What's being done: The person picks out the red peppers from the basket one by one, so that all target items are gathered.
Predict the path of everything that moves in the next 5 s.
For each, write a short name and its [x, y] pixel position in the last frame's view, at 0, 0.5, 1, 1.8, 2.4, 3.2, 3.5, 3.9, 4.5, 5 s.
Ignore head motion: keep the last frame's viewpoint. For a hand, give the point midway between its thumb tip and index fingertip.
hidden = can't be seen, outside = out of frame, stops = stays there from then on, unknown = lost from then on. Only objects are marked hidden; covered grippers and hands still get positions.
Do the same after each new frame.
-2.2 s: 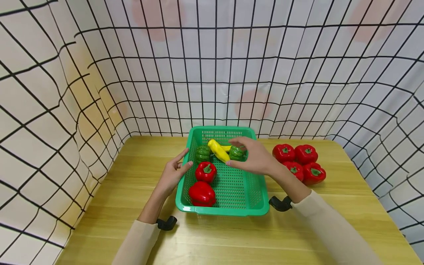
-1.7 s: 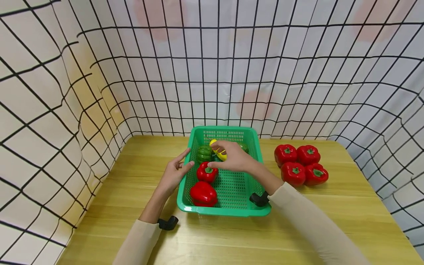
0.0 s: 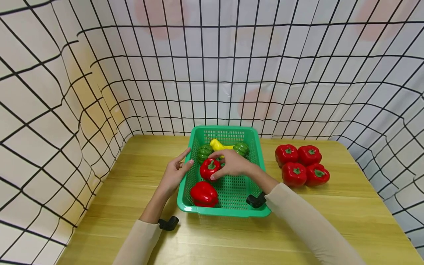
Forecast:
red bell pepper: [210, 169] [212, 165] [225, 154] [273, 152] [302, 172] [304, 193] [301, 195] [300, 195] [300, 196] [305, 202]
right hand: [212, 168] [214, 161] [227, 152] [276, 148] [304, 168] [304, 189] [302, 192] [303, 191] [307, 183] [276, 171]

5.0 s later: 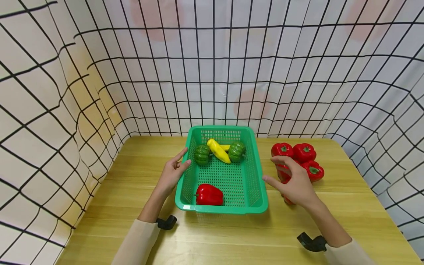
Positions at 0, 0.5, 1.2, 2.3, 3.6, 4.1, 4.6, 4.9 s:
red bell pepper: [209, 195] [209, 195] [209, 195] [210, 188] [249, 170] [281, 169] [306, 172] [319, 177]
right hand: [271, 168] [232, 173] [208, 183] [209, 187] [254, 170] [286, 169] [311, 172] [323, 176]

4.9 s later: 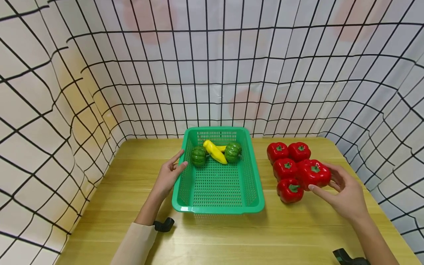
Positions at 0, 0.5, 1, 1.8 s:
red bell pepper: [313, 174] [322, 182] [319, 187] [316, 188]
right hand: [317, 174] [327, 180] [323, 185] [321, 189]

